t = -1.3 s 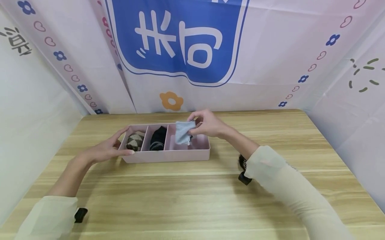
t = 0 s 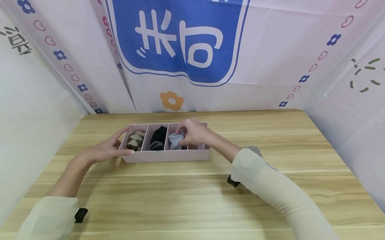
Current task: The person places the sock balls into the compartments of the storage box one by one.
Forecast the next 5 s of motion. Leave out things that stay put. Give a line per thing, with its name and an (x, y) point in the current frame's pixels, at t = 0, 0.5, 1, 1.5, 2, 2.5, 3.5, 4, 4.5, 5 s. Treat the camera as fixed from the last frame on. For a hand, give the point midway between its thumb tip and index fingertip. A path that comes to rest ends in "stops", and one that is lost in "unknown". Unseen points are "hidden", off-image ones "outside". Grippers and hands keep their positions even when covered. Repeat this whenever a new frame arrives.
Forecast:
grey and dark brown sock ball: (254, 151) (254, 151) (254, 151) (254, 151) (254, 151) (253, 161) (248, 159) (246, 153) (235, 145) (225, 136)
right hand: (173, 140) (188, 132) (211, 134) (231, 145) (245, 154) (248, 159) (243, 155) (240, 149) (231, 142) (220, 134)

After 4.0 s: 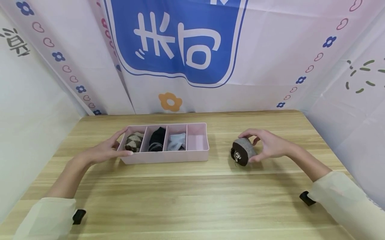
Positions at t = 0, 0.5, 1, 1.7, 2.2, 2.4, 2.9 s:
grey and dark brown sock ball: (243, 152) (233, 145) (223, 136) (203, 132) (197, 136) stops
right hand: (238, 149) (229, 142) (218, 134) (199, 129) (192, 134) (192, 138) (192, 140)

